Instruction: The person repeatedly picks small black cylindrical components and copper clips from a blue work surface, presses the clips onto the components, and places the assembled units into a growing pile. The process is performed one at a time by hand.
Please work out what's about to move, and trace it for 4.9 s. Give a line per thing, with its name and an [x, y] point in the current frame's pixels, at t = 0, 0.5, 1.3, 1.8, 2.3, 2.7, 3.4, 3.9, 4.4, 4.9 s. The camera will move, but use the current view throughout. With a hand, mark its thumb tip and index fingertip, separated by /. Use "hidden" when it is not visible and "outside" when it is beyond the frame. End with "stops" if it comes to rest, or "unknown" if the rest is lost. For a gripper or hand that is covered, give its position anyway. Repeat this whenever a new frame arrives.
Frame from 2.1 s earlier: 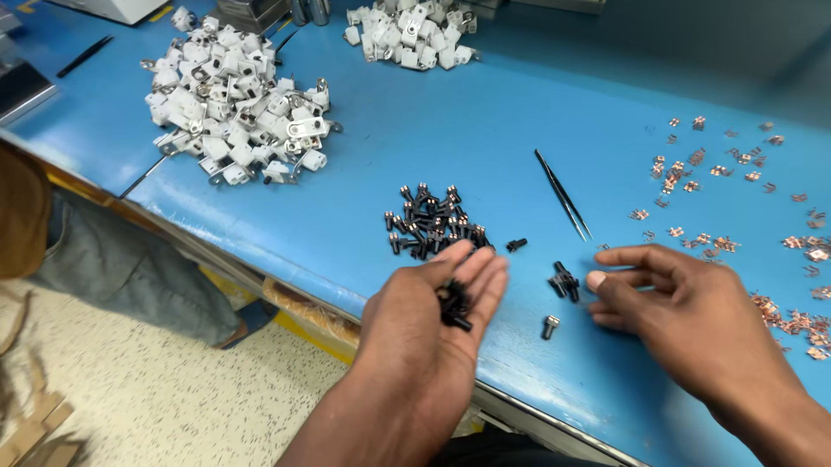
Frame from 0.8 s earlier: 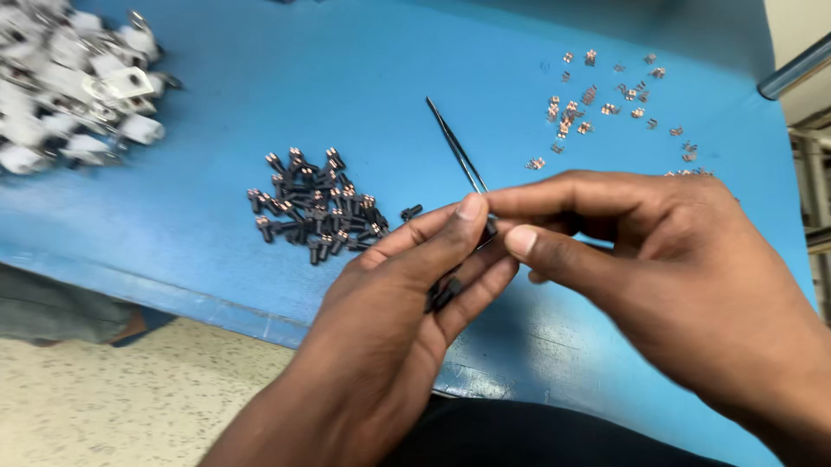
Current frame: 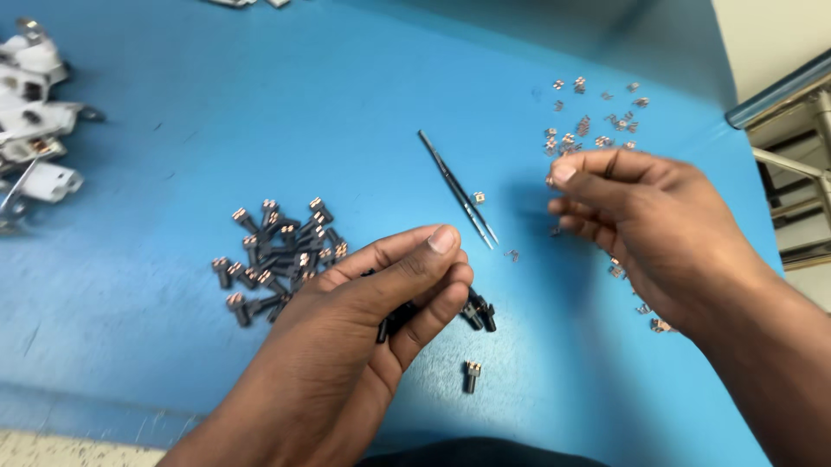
handful of black components: [396, 319] [405, 324] [387, 340] [355, 321] [340, 301] [388, 314] [392, 315] [379, 326] [302, 391] [338, 416]
black cylindrical component: [493, 269] [479, 243] [457, 273] [467, 322] stops
black cylindrical component: hidden hidden hidden hidden hidden hidden [467, 213] [462, 235] [434, 253] [415, 254]
black cylindrical component: hidden hidden hidden hidden hidden hidden [483, 447] [483, 447] [483, 447] [467, 365]
small copper clip: [552, 180] [497, 258] hidden hidden hidden hidden hidden hidden hidden hidden
small copper clip: hidden hidden hidden hidden hidden [553, 233] [481, 217] [465, 238] hidden hidden
left hand: [431, 241]/[449, 248] [447, 242]/[486, 241] [424, 260]/[452, 284] [350, 262]/[391, 267] [321, 245]/[358, 259] [400, 228]/[440, 255] [435, 214]/[473, 225] [430, 232]/[468, 237] [299, 310]/[336, 313] [356, 339]/[400, 339]
right hand: [561, 173]/[554, 181] [534, 235]/[482, 253] [491, 308]/[458, 273] [523, 275]/[518, 269] [512, 223]/[511, 224] [591, 225]/[544, 230] [515, 202]/[466, 221] [495, 222]/[446, 232] [433, 269]/[434, 241] [493, 447]/[489, 422]

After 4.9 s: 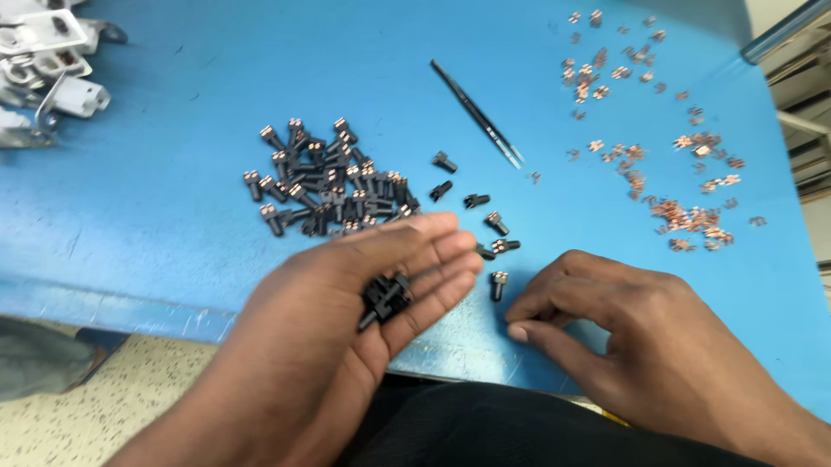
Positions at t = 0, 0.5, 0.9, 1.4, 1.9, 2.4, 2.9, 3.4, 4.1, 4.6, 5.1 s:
handful of black components: [384, 298] [415, 273] hidden hidden hidden hidden [355, 184] [402, 191] [418, 199] [430, 239] [393, 197]
black cylindrical component: [501, 260] [484, 198] hidden hidden hidden hidden [533, 204] stops
black cylindrical component: hidden hidden hidden hidden hidden hidden hidden hidden [476, 112] [525, 164] [533, 201]
small copper clip: [534, 176] hidden hidden hidden [524, 126] hidden hidden hidden hidden hidden hidden
small copper clip: hidden hidden hidden hidden hidden hidden hidden [535, 151] [486, 98] hidden hidden
left hand: [400, 222]/[438, 233] [442, 204]/[462, 212] [446, 162]/[459, 168] [453, 125]/[481, 180] [493, 157]/[517, 225] [472, 139]/[478, 229] [318, 122]/[359, 153] [385, 107]/[436, 147] [443, 83]/[481, 130] [435, 168]/[453, 182] [385, 102]/[425, 148]
right hand: [525, 340]/[519, 323] [540, 180]/[542, 181] [541, 194]/[545, 185] [546, 168]/[540, 157] [544, 105]/[500, 165] [505, 154]/[468, 159] [593, 159]/[599, 159] [555, 130]/[537, 154] [509, 66]/[473, 118] [542, 153]/[526, 152] [598, 154]/[613, 143]

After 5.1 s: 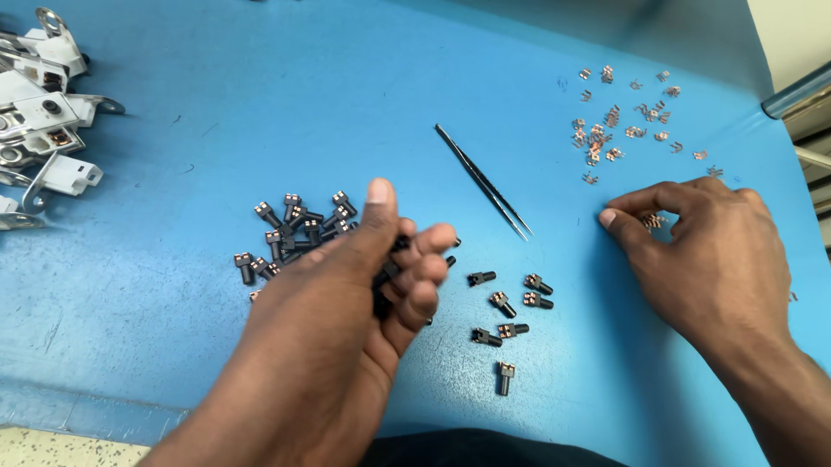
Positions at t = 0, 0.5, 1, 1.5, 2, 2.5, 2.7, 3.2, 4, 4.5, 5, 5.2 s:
handful of black components: [387, 283] [393, 268] [391, 330] [393, 333] [385, 302] [396, 290] [390, 299] [397, 300] [392, 297] [390, 296] [354, 296] [369, 295]
black cylindrical component: [401, 243] [415, 211] [471, 256] [475, 268] [574, 281] [537, 299] stops
black cylindrical component: hidden hidden hidden hidden hidden [417, 247] [428, 239] [474, 203] [489, 211] [555, 313] stops
black cylindrical component: hidden hidden hidden hidden hidden hidden hidden hidden hidden hidden [368, 239] [390, 244]
small copper clip: hidden hidden hidden hidden hidden hidden [580, 176] [490, 194] hidden hidden hidden hidden
left hand: [380, 185]/[423, 228] [383, 190]/[414, 214] [443, 214]/[467, 274] [456, 222]/[481, 270] [408, 235]/[436, 228] [396, 204]/[425, 249] [409, 192]/[441, 233] [443, 185]/[466, 224] [456, 197]/[472, 222] [405, 251]/[417, 229] [340, 188]/[387, 240] [362, 189]/[411, 239]
right hand: [609, 219]/[625, 206] [574, 185]/[547, 193] [504, 233]/[472, 241] [497, 245]/[482, 235] [584, 283]/[583, 273] [594, 191]/[601, 179] [594, 188]/[594, 173] [516, 216]/[502, 172] [524, 233]/[520, 184] [598, 256]/[588, 234] [668, 166]/[671, 129] [613, 196]/[613, 179]

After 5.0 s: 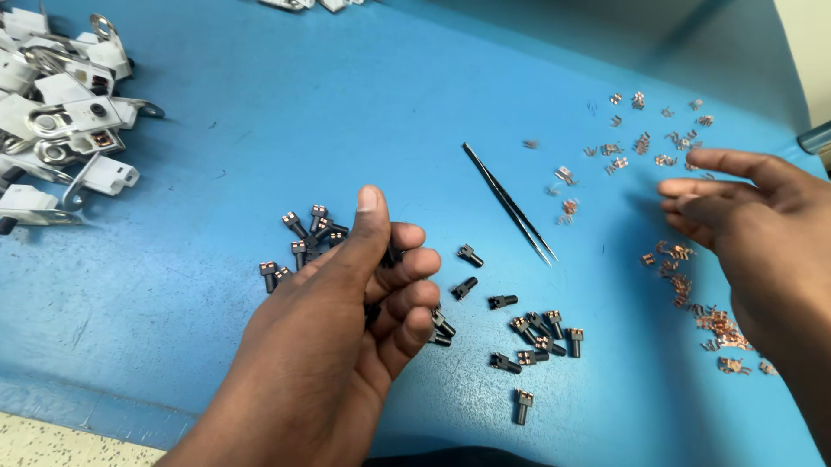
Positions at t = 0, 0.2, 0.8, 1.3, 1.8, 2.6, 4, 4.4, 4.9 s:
black cylindrical component: [391, 256] [412, 261] [476, 227] [502, 245] [506, 246] [587, 308] hidden hidden hidden
black cylindrical component: hidden hidden hidden hidden hidden [473, 241] [525, 319] [589, 310] [541, 319]
small copper clip: hidden hidden [566, 201] [516, 242] [519, 244] hidden hidden hidden hidden
small copper clip: hidden [529, 188] [529, 188] [529, 188] [529, 188] [529, 188] [529, 188] [529, 188] [526, 207]
left hand: [366, 203]/[409, 256] [388, 206]/[433, 257] [448, 220]/[472, 239] [472, 219]/[498, 269] [480, 229]/[500, 288] [438, 226]/[459, 247] [480, 288]/[493, 312] [457, 277]/[465, 258] [428, 239]/[453, 255]
right hand: [698, 197]/[702, 159] [640, 224]/[640, 207] [589, 186]/[562, 184] [559, 233]/[520, 228] [543, 271]/[530, 232] [487, 139]/[494, 124] [547, 329]/[515, 294] [597, 313]/[591, 300] [532, 200]/[532, 180]

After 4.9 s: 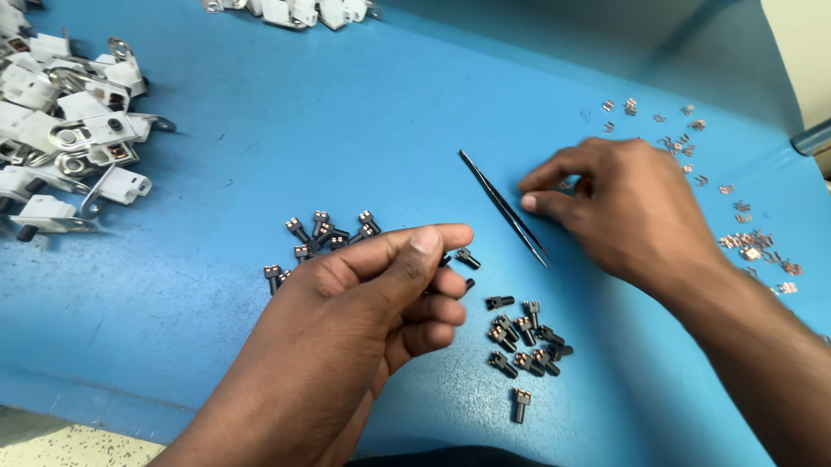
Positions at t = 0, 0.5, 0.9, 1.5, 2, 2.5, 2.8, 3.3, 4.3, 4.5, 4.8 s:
handful of black components: hidden hidden hidden hidden hidden hidden hidden hidden [474, 290] [475, 318] [470, 340]
black cylindrical component: [444, 261] [505, 238] [515, 289] [495, 295] hidden hidden hidden hidden hidden hidden hidden
small copper clip: [515, 207] [507, 228] hidden hidden hidden hidden hidden hidden hidden hidden hidden
left hand: [421, 237]/[447, 253] [494, 251]/[510, 273] [492, 260]/[492, 270] [547, 437]/[553, 447] [406, 323]/[415, 319] [490, 40]/[458, 44] [501, 21]/[472, 20] outside [448, 199]/[523, 210] [476, 241]/[545, 261] [497, 244]/[527, 245]
right hand: [525, 201]/[525, 182] [545, 236]/[534, 225] [553, 282]/[530, 245] [584, 346]/[563, 298] [473, 269]/[448, 217] [529, 273]/[517, 256] [541, 294]/[527, 277] [538, 296]/[527, 287] [526, 249]/[517, 213] [532, 279]/[527, 265] [565, 272]/[558, 249]

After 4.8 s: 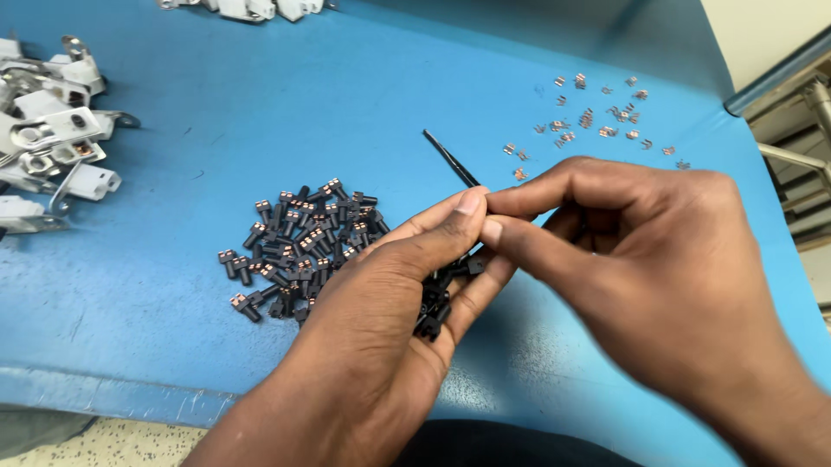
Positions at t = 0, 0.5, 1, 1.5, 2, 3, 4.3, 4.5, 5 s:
handful of black components: [441, 296] [409, 295] [398, 300] [385, 317] [372, 331] [388, 330] [374, 280] [382, 284] [374, 337]
black cylindrical component: [457, 229] [449, 222] [443, 221] [440, 232] [432, 237] [473, 244] [454, 290] [454, 290] hidden
black cylindrical component: hidden hidden hidden hidden hidden hidden [394, 225] [424, 210] [466, 256]
small copper clip: hidden hidden hidden hidden [487, 233] [481, 234] [456, 282] [456, 282] hidden
left hand: [458, 203]/[487, 205] [423, 211]/[456, 221] [417, 207]/[441, 221] [408, 230]/[428, 246] [396, 243]/[418, 253] [445, 223]/[457, 289] [356, 213]/[396, 228] [390, 205]/[428, 231] [434, 250]/[466, 269]
right hand: [521, 223]/[514, 205] [564, 159]/[566, 127] [491, 169]/[480, 149] [481, 238]/[480, 213] [538, 252]/[534, 233] [494, 199]/[476, 240] [469, 241]/[476, 221] [474, 219]/[464, 213] [470, 233]/[457, 257]

